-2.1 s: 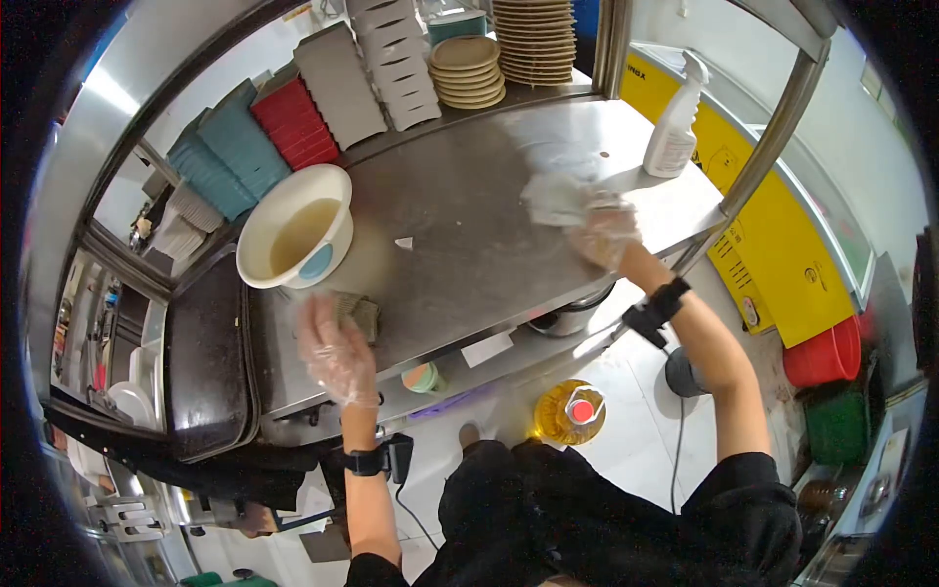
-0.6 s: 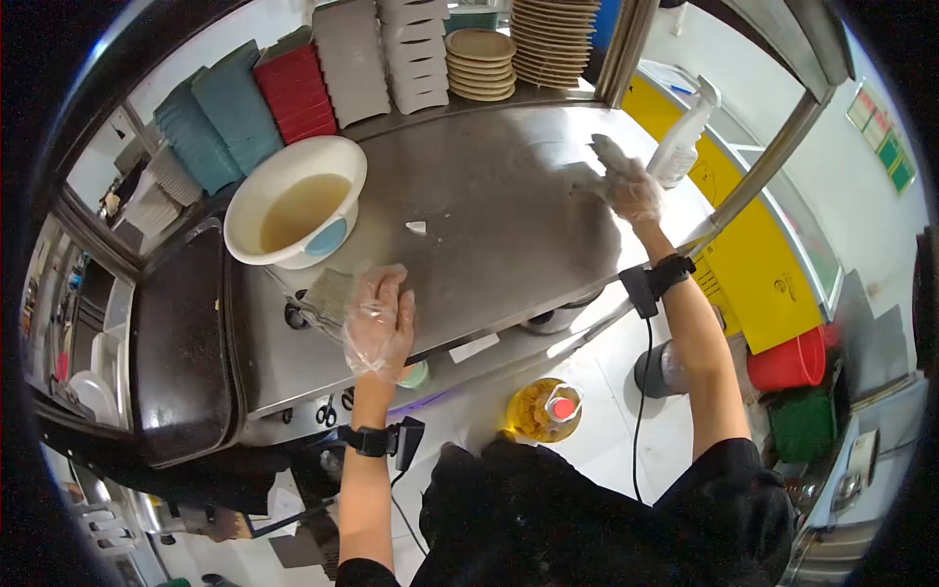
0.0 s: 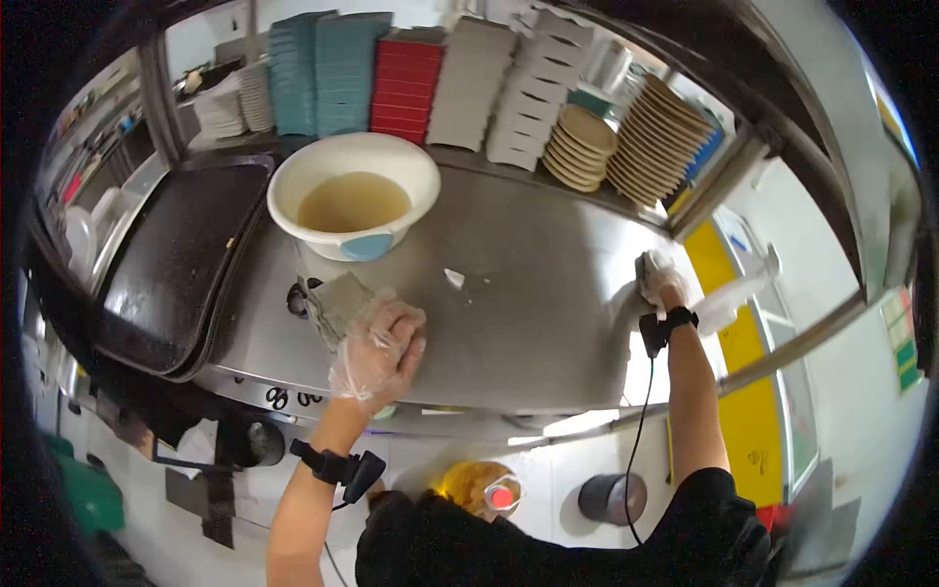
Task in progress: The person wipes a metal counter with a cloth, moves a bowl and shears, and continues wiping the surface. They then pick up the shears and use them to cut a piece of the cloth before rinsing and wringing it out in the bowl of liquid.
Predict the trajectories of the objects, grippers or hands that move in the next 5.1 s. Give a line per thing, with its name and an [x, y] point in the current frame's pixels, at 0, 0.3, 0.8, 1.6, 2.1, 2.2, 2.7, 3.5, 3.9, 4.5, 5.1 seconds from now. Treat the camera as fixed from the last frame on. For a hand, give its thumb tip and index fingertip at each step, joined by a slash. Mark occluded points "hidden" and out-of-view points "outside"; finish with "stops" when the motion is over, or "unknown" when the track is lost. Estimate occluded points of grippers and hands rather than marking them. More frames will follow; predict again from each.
white cloth: [648, 271] [616, 228] [511, 217] [643, 313] [660, 334] [660, 334] [660, 334] [660, 334] [655, 331] [599, 336] [468, 293]
black-handled shears: [301, 293] [301, 293] [301, 293] [301, 293] [299, 289] [283, 298] [338, 317] [652, 326] [735, 362] [688, 344] [624, 271]
left hand: [414, 341]/[415, 321] [415, 346]/[416, 318] [419, 346]/[419, 321] [282, 287]/[273, 282] [269, 305]/[268, 305] [266, 307]/[266, 307] [308, 336]/[317, 318] [580, 366]/[581, 338] [681, 360]/[680, 322] [620, 389]/[624, 371] [510, 358]/[511, 316]
right hand: [642, 274]/[654, 272] [620, 235]/[616, 227] [537, 233]/[514, 213] [652, 342]/[651, 308] [588, 352]/[579, 309] [567, 355]/[556, 313] [405, 404]/[411, 341] [644, 346]/[651, 321] [730, 380]/[735, 365] [691, 365]/[696, 346] [628, 289]/[628, 270]

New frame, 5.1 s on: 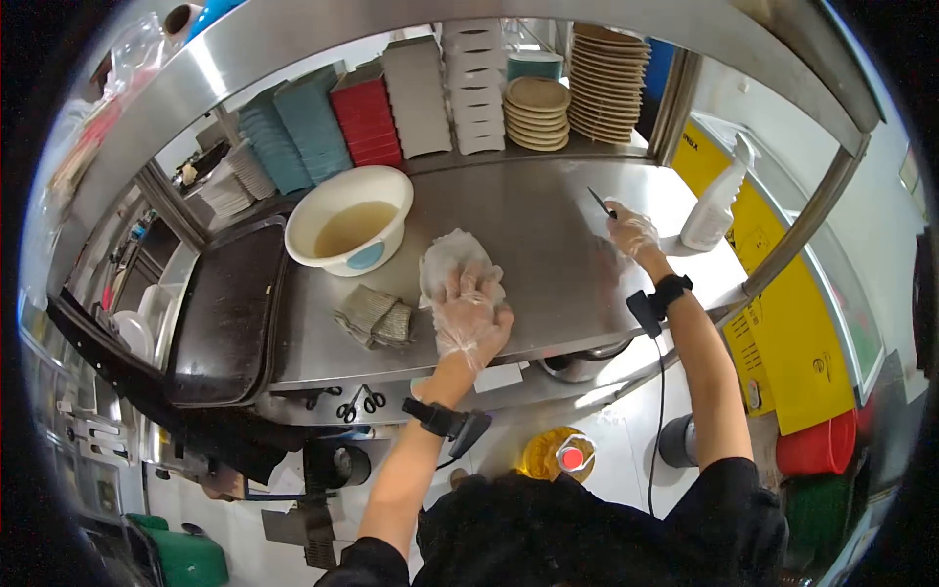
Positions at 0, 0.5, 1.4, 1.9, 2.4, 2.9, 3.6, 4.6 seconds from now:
white cloth: [458, 267] [454, 263] [454, 262] [454, 262] [454, 261] [455, 260] [454, 255] [466, 236]
black-handled shears: [606, 207] [585, 196] [582, 198] [582, 197] [582, 200] [579, 200] [579, 195] [577, 185]
left hand: [502, 309]/[494, 274] [505, 304]/[494, 274] [504, 304]/[493, 276] [504, 304]/[493, 276] [503, 304]/[493, 272] [503, 299]/[495, 267] [500, 293]/[492, 263] [482, 271]/[487, 244]
right hand: [611, 221]/[608, 204] [593, 203]/[589, 191] [584, 206]/[580, 193] [587, 202]/[586, 193] [583, 207]/[584, 200] [577, 199]/[577, 188] [577, 201]/[578, 189] [583, 195]/[580, 186]

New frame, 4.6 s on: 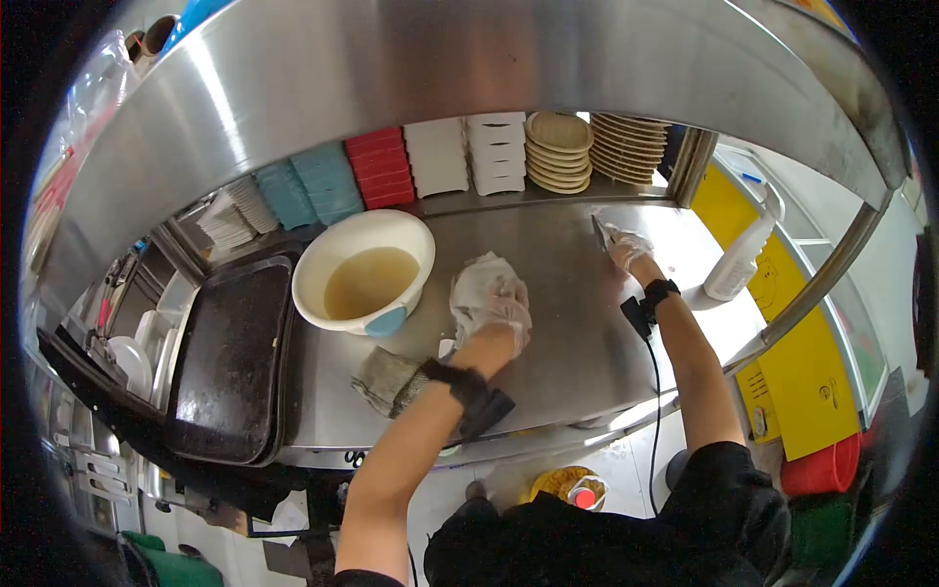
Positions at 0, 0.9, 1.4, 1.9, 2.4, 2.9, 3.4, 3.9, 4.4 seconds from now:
white cloth: [489, 291] [491, 261] stops
black-handled shears: [602, 233] [595, 238] [600, 230] [593, 230] [603, 222] [583, 223] [587, 221] [609, 229] [601, 225]
left hand: [508, 332]/[512, 302] [511, 287]/[500, 290] [511, 299]/[501, 291] [510, 294]/[502, 291] [509, 292]/[507, 285] [514, 295]/[508, 280] [507, 298]/[505, 276] [513, 298]/[505, 289] [501, 290]/[499, 254]
right hand: [609, 245]/[605, 234] [610, 259]/[598, 241] [610, 247]/[600, 232] [601, 242]/[596, 231] [606, 236]/[603, 227] [588, 230]/[585, 223] [585, 230]/[588, 231] [612, 233]/[610, 226] [605, 231]/[604, 223]

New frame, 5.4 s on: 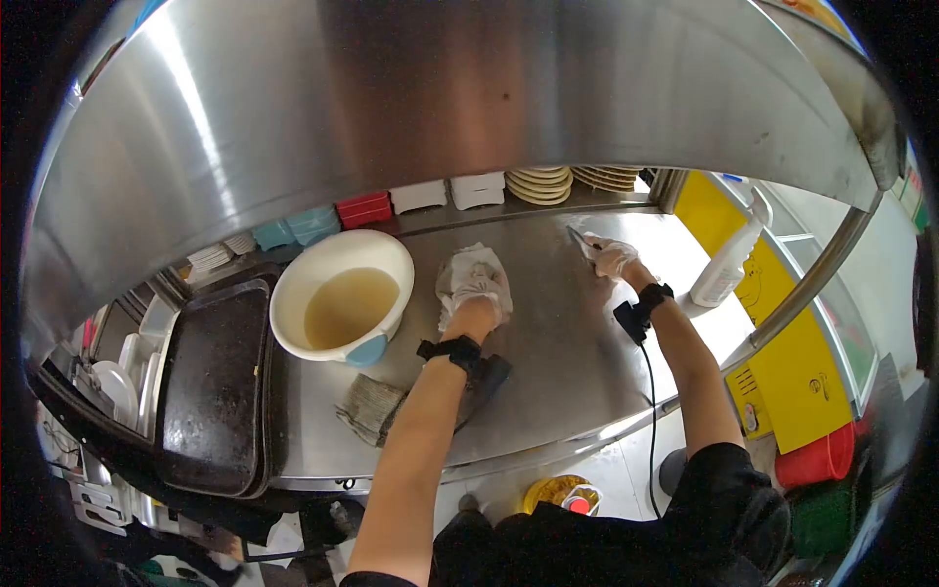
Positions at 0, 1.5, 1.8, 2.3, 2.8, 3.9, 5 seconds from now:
black-handled shears: [582, 244] [578, 240] [549, 241] [571, 257] stops
left hand: [490, 312]/[487, 309] [493, 310]/[492, 303] [491, 315]/[489, 300] [490, 308]/[493, 285] [487, 303]/[489, 282] [498, 305]/[488, 304] [505, 313]/[492, 303]
right hand: [598, 269]/[589, 258] [586, 264]/[578, 257] [551, 266]/[541, 258] [590, 280]/[567, 269] [571, 273]/[557, 256] [561, 267]/[552, 250] [563, 265]/[558, 244]

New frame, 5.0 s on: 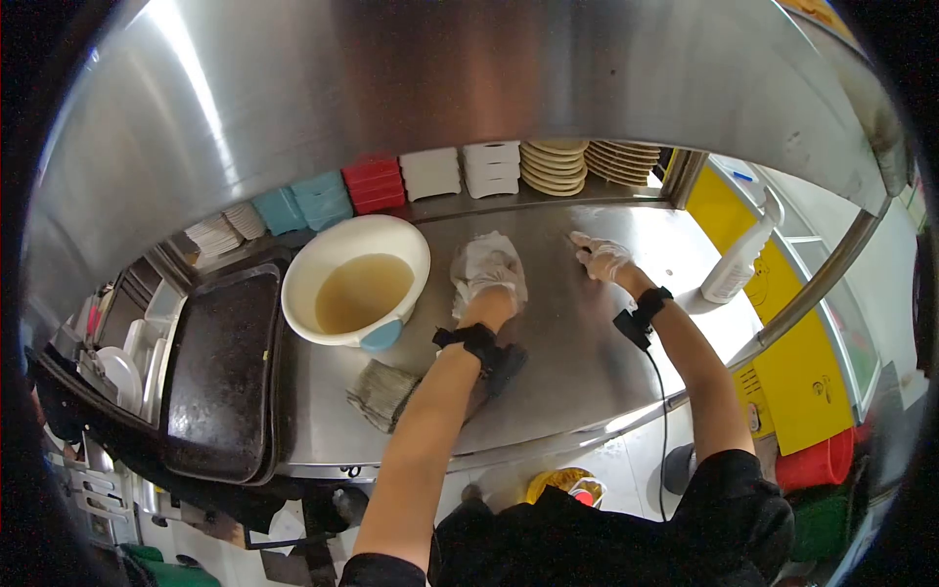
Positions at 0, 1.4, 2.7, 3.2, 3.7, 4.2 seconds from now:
white cloth: [489, 267] [497, 265] [522, 250] [540, 241] stops
black-handled shears: [578, 247] [595, 237] [599, 230] [620, 225] [591, 224] [606, 220]
left hand: [518, 302]/[505, 292] [517, 302]/[512, 300] [548, 297]/[532, 249] [564, 285]/[546, 240] [559, 280]/[553, 235] [554, 280]/[556, 236]
right hand: [577, 256]/[572, 235] [608, 256]/[599, 236] [606, 243]/[607, 239] [615, 243]/[614, 230] [604, 243]/[599, 240] [606, 239]/[604, 231]

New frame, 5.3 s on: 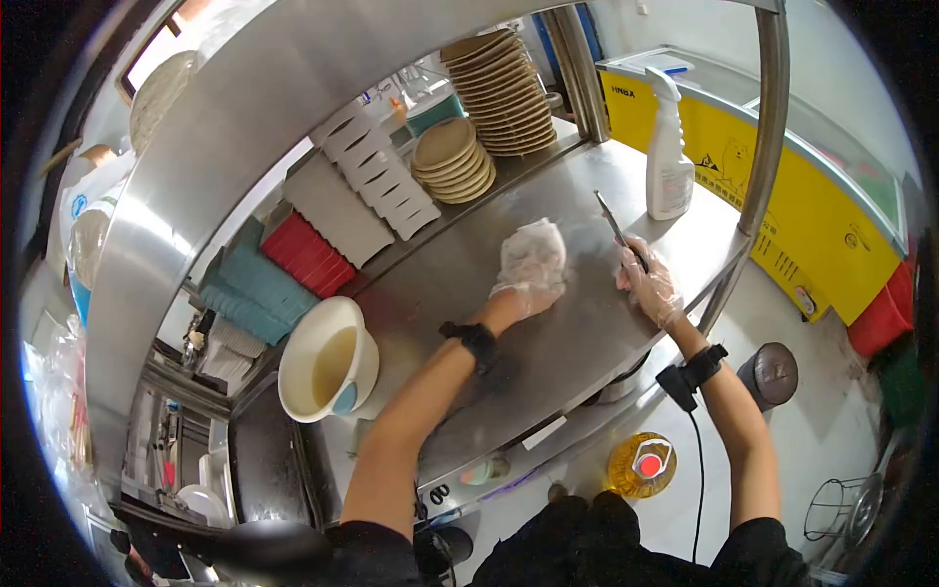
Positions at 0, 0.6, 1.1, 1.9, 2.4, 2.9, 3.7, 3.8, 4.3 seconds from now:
white cloth: [533, 255] [537, 182] [466, 228] [513, 196] [526, 217] [521, 313] [490, 337] stops
black-handled shears: [618, 235] [626, 242] [623, 245] [618, 247] [622, 250] [597, 294] [574, 403] [573, 406] [619, 377]
left hand: [557, 281]/[549, 255] [549, 195]/[546, 191] [479, 243]/[475, 235] [524, 213]/[523, 193] [526, 244]/[539, 219] [518, 338]/[527, 300] [507, 384]/[503, 370] [506, 388]/[502, 375] [503, 385]/[519, 372]
right hand: [624, 253]/[621, 245] [629, 260]/[631, 250] [624, 262]/[628, 254] [625, 264]/[626, 255] [625, 264]/[628, 255] [612, 298]/[598, 303] [593, 409]/[578, 409] [596, 414]/[581, 410] [650, 388]/[624, 390]

